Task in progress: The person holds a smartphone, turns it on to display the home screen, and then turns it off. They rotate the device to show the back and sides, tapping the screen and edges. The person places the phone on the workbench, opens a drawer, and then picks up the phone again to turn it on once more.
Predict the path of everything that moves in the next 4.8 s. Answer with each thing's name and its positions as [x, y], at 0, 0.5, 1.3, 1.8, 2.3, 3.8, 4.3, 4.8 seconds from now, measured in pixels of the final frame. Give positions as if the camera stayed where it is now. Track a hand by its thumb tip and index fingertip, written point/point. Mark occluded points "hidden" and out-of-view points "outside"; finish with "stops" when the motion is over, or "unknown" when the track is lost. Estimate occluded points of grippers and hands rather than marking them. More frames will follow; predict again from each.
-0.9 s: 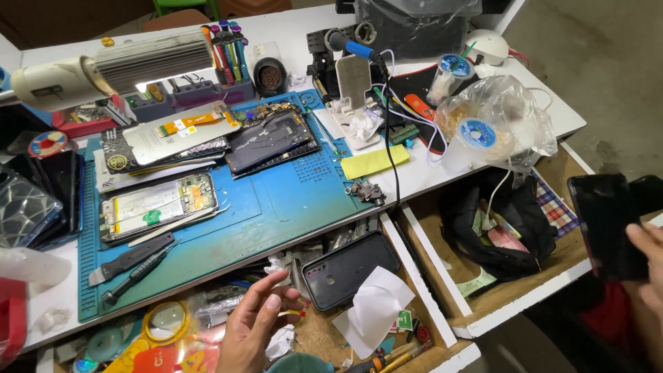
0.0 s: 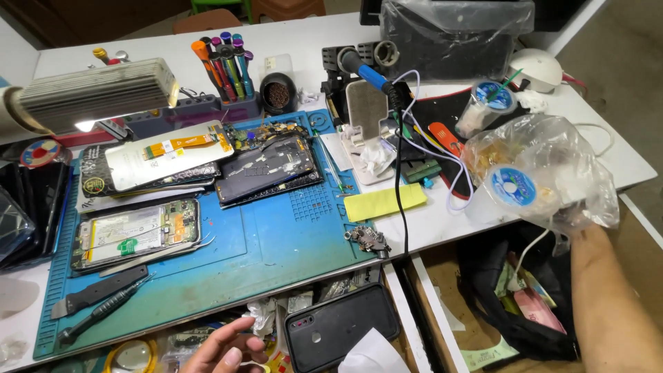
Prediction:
wooden drawer with white front holding a black bag: [523, 300] [523, 300] [539, 291] [532, 269] [516, 258] hidden [431, 315] [431, 315]
left hand: [236, 351]/[250, 321] [237, 353]/[250, 322] outside/[282, 355] outside/[274, 352] outside/[279, 352] outside outside/[267, 367] outside
right hand: [580, 183]/[573, 181] [556, 193]/[556, 197] [619, 278]/[599, 275] [529, 253]/[560, 228] [578, 234]/[581, 220] [344, 243]/[341, 254] [302, 277]/[244, 289] [307, 281]/[253, 300]

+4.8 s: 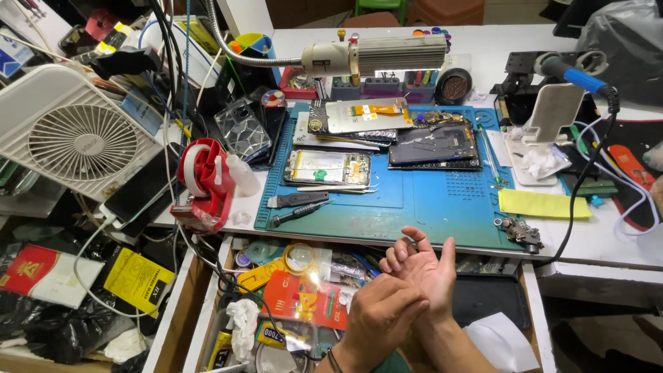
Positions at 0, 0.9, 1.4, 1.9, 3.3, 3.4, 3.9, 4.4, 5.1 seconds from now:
black smartphone with silver edges: [141, 188] [141, 188] [141, 188] [141, 188] [151, 173] [149, 172] [92, 180] [250, 200] [364, 212]
left hand: [427, 297]/[421, 298] [441, 324]/[443, 288] [447, 339]/[442, 278] [435, 326]/[436, 276] [154, 205]/[136, 161] [153, 206]/[131, 159] [101, 226]/[62, 174] [278, 255]/[250, 188] [383, 240]/[350, 192]
right hand: [452, 236]/[406, 234] [491, 242]/[447, 239] [474, 245]/[433, 245] [456, 251]/[427, 248] [468, 230]/[434, 223] [469, 230]/[434, 224] [461, 232]/[428, 230] [394, 255]/[372, 231] [401, 267]/[356, 228]

